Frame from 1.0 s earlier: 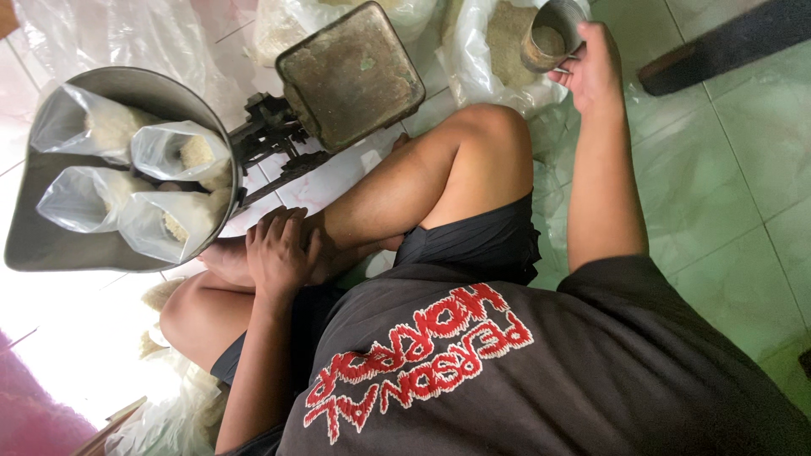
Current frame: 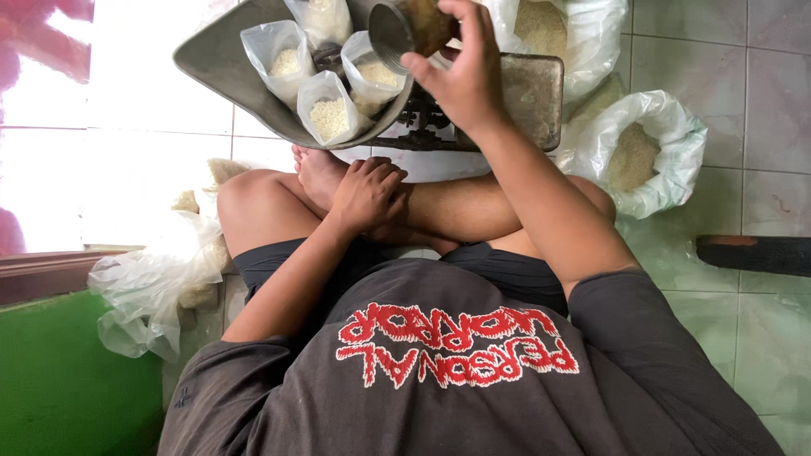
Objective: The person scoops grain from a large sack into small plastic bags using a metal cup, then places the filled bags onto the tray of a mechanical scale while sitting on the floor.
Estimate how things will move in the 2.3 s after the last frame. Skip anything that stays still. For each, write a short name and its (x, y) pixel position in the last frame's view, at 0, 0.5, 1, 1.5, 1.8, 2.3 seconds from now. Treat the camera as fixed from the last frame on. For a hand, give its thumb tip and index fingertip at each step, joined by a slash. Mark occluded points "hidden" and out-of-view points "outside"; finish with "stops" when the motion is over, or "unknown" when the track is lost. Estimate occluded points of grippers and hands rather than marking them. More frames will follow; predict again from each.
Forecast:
metal cup: (411, 28) (423, 7) (585, 20) (637, 132) (634, 125) (635, 132)
left hand: (407, 191)/(402, 177) (411, 174)/(410, 157) (408, 180)/(408, 162) stops
right hand: (407, 56)/(439, 14) (415, 46)/(438, 4) (551, 52)/(623, 18) (624, 138)/(661, 123) (629, 128)/(644, 115) (615, 138)/(644, 126)

